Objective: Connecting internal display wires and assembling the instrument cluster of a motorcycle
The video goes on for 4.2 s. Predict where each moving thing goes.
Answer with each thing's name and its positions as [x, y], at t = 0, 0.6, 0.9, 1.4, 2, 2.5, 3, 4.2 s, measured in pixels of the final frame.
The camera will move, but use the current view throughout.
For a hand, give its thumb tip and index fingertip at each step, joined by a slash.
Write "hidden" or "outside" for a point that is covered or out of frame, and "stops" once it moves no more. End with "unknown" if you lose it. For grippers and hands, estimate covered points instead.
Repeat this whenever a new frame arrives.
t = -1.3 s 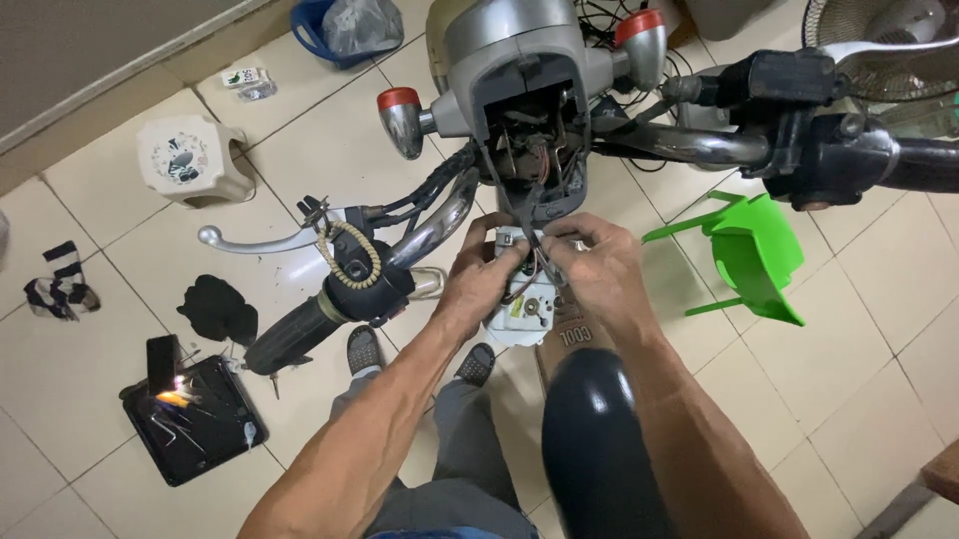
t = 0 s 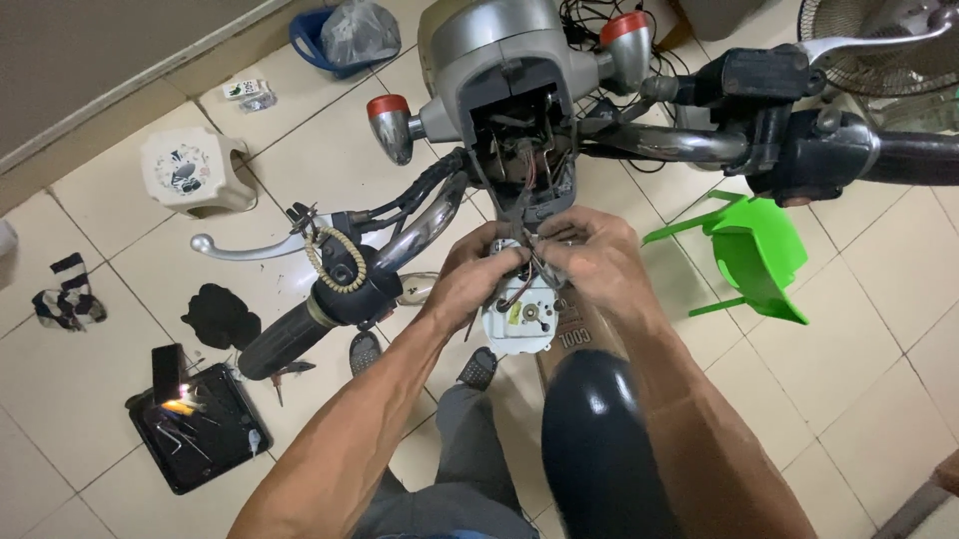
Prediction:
left hand: [532, 251]/[527, 236] [524, 252]/[518, 241] [521, 253]/[522, 244] [537, 262]/[532, 256] [529, 251]/[521, 249] [530, 258]/[526, 255] [517, 255]/[517, 250] [528, 240]/[515, 230]

